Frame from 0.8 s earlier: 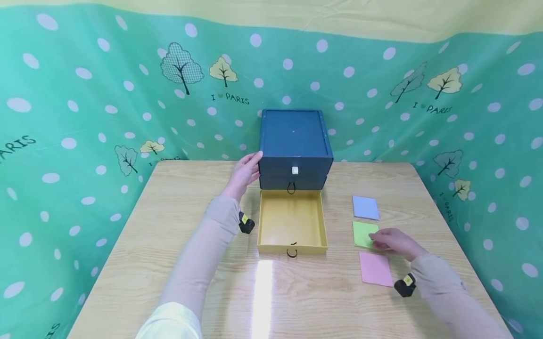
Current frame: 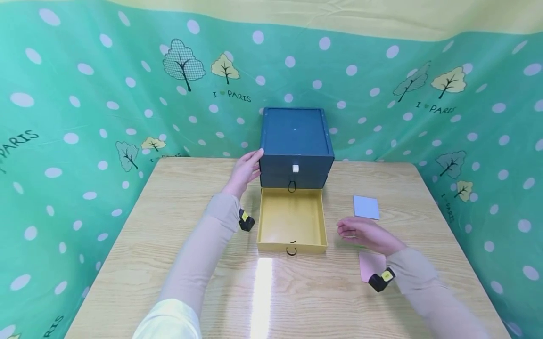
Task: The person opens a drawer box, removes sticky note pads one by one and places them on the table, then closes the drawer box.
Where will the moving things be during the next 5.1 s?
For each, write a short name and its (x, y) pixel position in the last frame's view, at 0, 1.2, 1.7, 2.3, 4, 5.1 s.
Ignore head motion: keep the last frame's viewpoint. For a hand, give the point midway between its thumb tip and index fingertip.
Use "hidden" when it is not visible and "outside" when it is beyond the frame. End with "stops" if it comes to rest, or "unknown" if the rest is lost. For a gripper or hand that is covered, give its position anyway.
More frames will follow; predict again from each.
yellow drawer with black loop handle: (292, 222) (292, 222) (292, 222) (292, 221) (293, 211) (292, 204)
right hand: (339, 227) (291, 269) (287, 262) (284, 262) (284, 242) (283, 228)

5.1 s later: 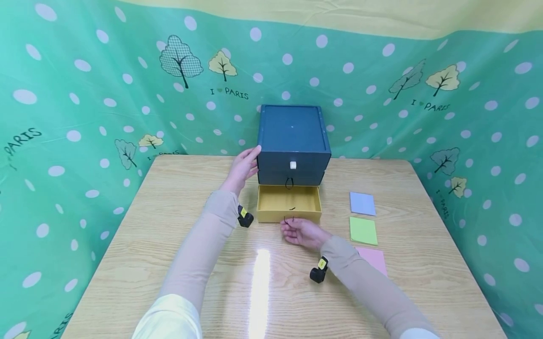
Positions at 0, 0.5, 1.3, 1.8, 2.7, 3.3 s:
right hand: (280, 224) (281, 221) (281, 214) (281, 209) (283, 201) (282, 199)

